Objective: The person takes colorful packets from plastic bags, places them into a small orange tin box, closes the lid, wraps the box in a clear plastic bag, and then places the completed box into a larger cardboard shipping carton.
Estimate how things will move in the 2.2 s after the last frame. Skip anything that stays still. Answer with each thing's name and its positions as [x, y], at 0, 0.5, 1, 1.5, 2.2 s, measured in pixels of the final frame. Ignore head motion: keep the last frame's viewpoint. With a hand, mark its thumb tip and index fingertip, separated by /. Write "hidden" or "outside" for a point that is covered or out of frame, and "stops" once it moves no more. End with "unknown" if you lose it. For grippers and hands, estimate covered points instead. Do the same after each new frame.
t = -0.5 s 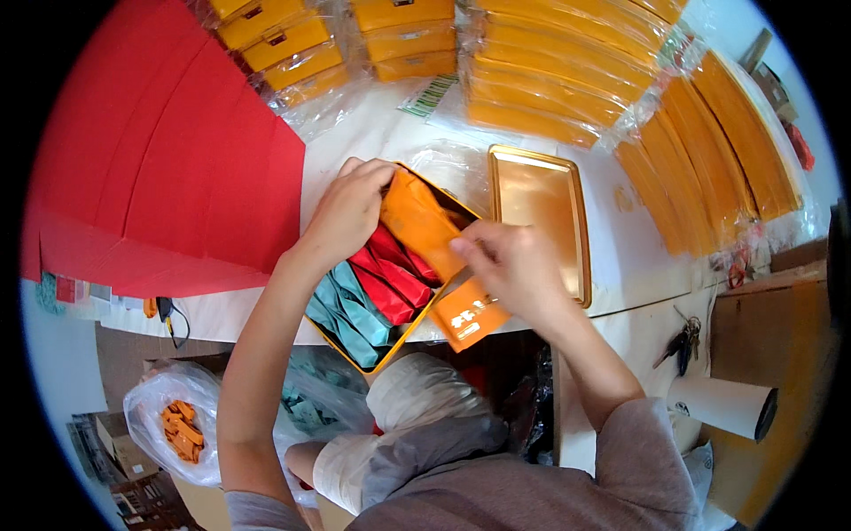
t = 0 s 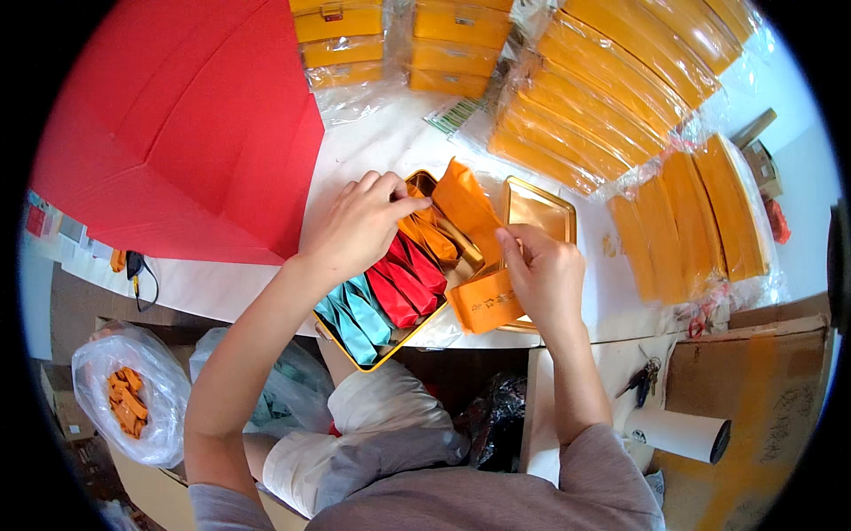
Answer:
orange packet: [468, 208] [445, 209] [499, 151] [487, 132] [547, 97]
orange packet: [487, 301] [483, 313] [510, 268] [499, 244] [422, 154]
left hand: [389, 218]/[420, 205] [396, 223]/[414, 206] [410, 218]/[426, 203] [433, 228]/[440, 220] [407, 171]/[402, 175]
right hand: [503, 235]/[509, 235] [474, 246]/[489, 254] [527, 194]/[530, 197] [520, 167]/[524, 170] [557, 148]/[555, 154]

